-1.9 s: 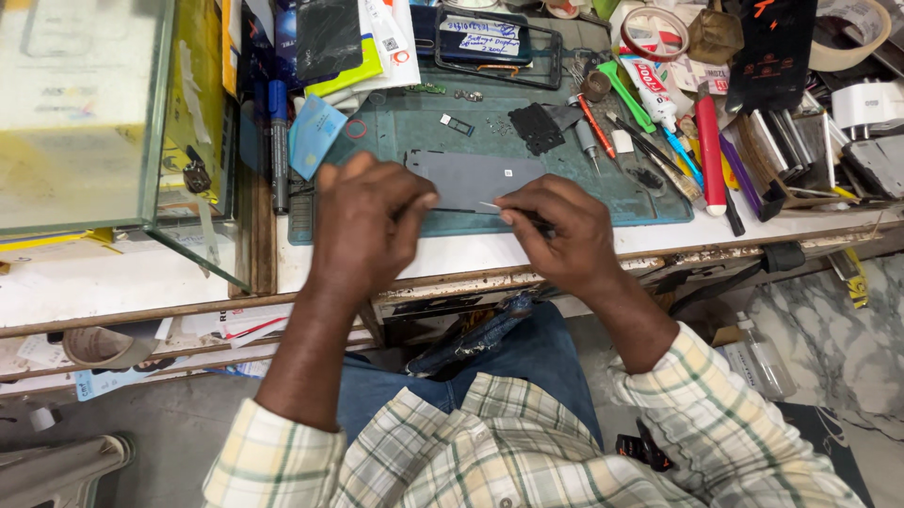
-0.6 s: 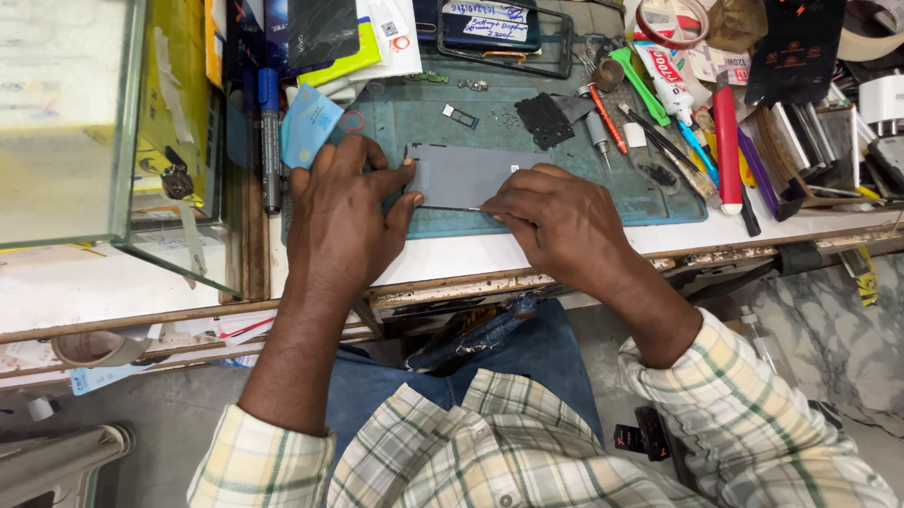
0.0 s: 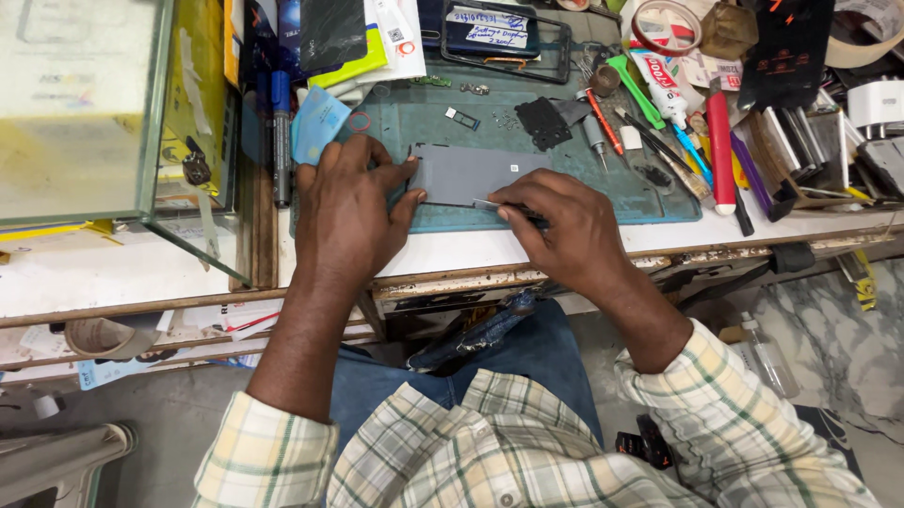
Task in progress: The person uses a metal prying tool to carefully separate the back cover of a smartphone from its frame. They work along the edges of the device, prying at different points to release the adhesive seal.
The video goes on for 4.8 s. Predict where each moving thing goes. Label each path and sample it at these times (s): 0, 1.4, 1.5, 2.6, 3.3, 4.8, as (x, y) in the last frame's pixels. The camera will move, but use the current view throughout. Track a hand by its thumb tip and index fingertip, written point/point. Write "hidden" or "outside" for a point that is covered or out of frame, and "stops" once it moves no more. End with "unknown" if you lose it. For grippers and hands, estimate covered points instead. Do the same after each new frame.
thin metal prying tool: (514, 210) (475, 132) (478, 129) (479, 160) (526, 205) (505, 215)
right hand: (501, 210)/(497, 198) (462, 138)/(471, 143) (468, 138)/(475, 152) (457, 165)/(465, 156) (516, 213)/(495, 194) (497, 220)/(489, 207)

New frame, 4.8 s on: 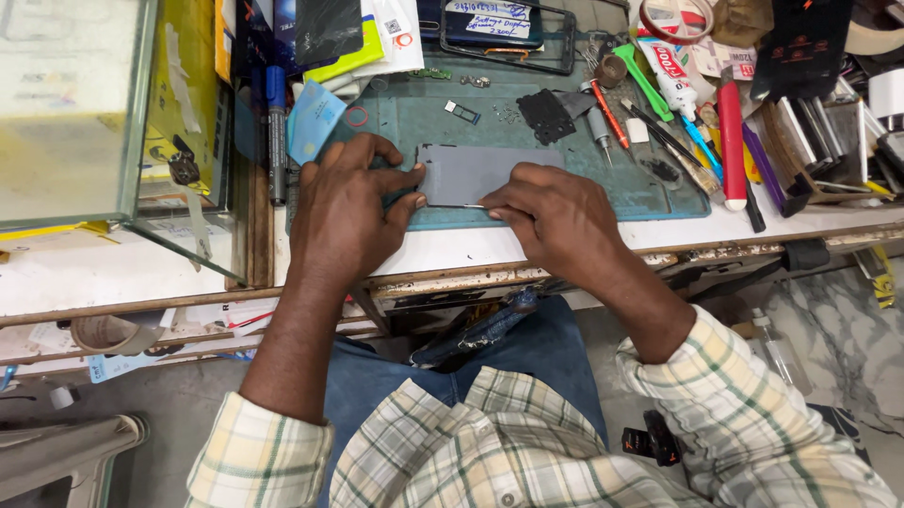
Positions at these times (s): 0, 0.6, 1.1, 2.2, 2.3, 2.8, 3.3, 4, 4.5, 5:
left hand: (419, 203)/(420, 176) (424, 193)/(428, 185) (444, 211)/(441, 215) (417, 198)/(418, 175) (419, 198)/(418, 175) (420, 200)/(419, 177) (420, 200)/(419, 178) (417, 199)/(416, 177) (447, 219)/(447, 206) (405, 188)/(403, 189)

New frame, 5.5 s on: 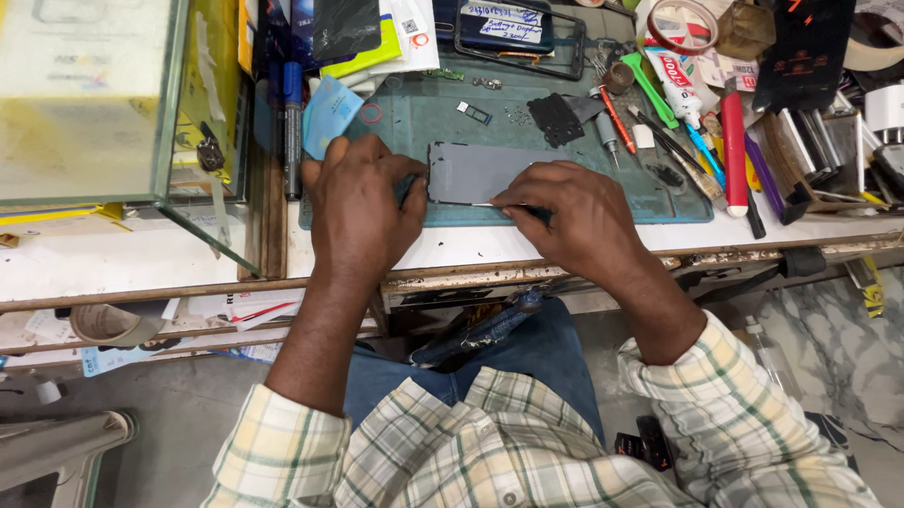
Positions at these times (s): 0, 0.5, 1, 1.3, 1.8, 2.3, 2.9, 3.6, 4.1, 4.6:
left hand: (418, 190)/(419, 179) (423, 194)/(424, 184) (425, 196)/(426, 185) (424, 196)/(425, 184) (422, 192)/(428, 174) (457, 210)/(453, 201) (438, 197)/(438, 197) (416, 201)/(426, 184) (418, 207)/(433, 190) (421, 206)/(435, 188)
right hand: (507, 215)/(500, 202) (504, 214)/(496, 203) (506, 210)/(492, 203) (502, 212)/(489, 202) (493, 210)/(488, 199) (489, 213)/(488, 202) (496, 209)/(493, 199) (499, 215)/(496, 206) (498, 215)/(486, 205) (492, 213)/(480, 206)

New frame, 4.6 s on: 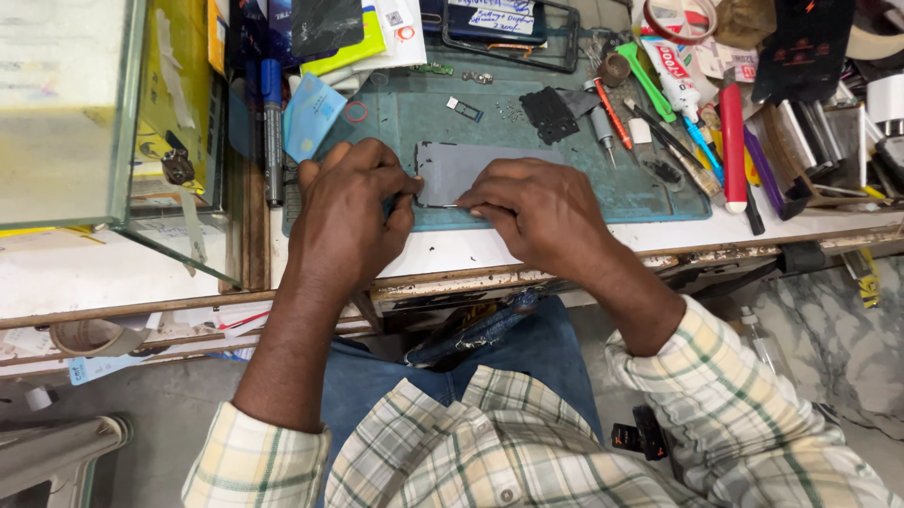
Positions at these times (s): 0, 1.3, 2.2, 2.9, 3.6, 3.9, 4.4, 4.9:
thin metal prying tool: (486, 210) (479, 205) (485, 206) (481, 207) (470, 206) (467, 203) (467, 200) (476, 202)
left hand: (406, 206)/(420, 188) (427, 204)/(425, 203) (408, 189)/(410, 177) (411, 191)/(415, 180) (409, 191)/(414, 179) (402, 201)/(420, 186) (424, 198)/(419, 194) (401, 178)/(394, 175)
right hand: (480, 212)/(467, 205) (468, 210)/(467, 199) (473, 214)/(467, 202) (473, 212)/(464, 205) (461, 212)/(452, 199) (456, 207)/(453, 195) (454, 205)/(453, 194) (463, 211)/(457, 198)

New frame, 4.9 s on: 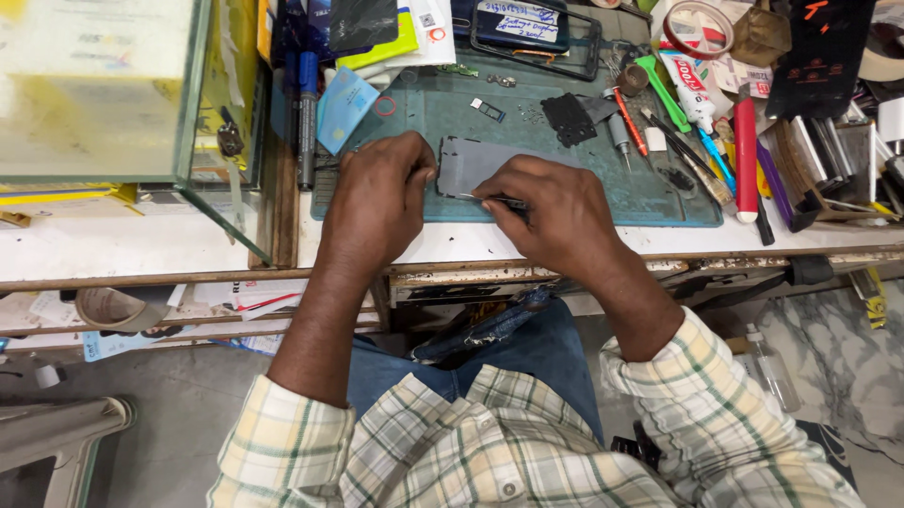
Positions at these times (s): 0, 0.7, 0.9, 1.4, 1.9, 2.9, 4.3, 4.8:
thin metal prying tool: (500, 199) (494, 205) (496, 204) (491, 202) (488, 201) (486, 195) (476, 201) (480, 189)
left hand: (428, 174)/(422, 170) (421, 187)/(432, 177) (423, 185)/(434, 176) (424, 188)/(435, 178) (426, 188)/(437, 180) (442, 198)/(434, 173) (424, 181)/(417, 176) (421, 179)/(417, 176)
right hand: (487, 207)/(482, 194) (483, 211)/(478, 199) (486, 211)/(479, 201) (480, 207)/(473, 200) (487, 208)/(468, 199) (472, 198)/(470, 187) (464, 204)/(457, 199) (459, 195)/(456, 181)

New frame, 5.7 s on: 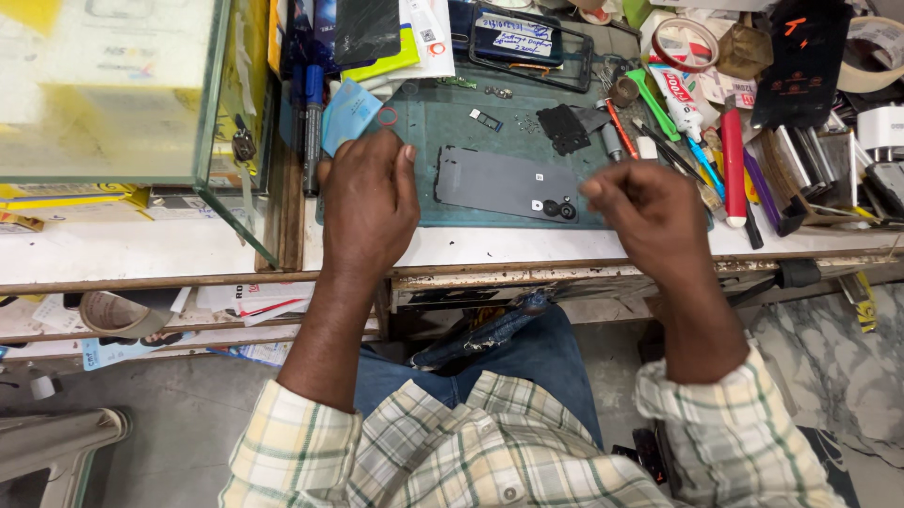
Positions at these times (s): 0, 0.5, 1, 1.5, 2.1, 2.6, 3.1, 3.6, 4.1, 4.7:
grey smartphone back cover: (507, 185) (507, 185) (511, 181) (536, 191) (542, 191) stops
thin metal prying tool: (610, 195) (534, 302) (580, 233) (615, 209) (531, 191) (566, 155) (554, 158) stops
left hand: (407, 148)/(399, 167) (431, 168)/(431, 165) (435, 188)/(436, 179) (446, 206)/(467, 185) (463, 203)/(468, 155) (467, 203)/(461, 170) (501, 283)/(493, 198) (502, 278)/(495, 197) (507, 276)/(497, 197) (505, 263)/(496, 201)
right hand: (590, 186)/(589, 194) (514, 317)/(515, 304) (559, 236)/(555, 217) (593, 210)/(595, 200) (515, 195)/(509, 176) (552, 169)/(549, 140) (542, 165)/(539, 156) (538, 163)/(535, 157) stops

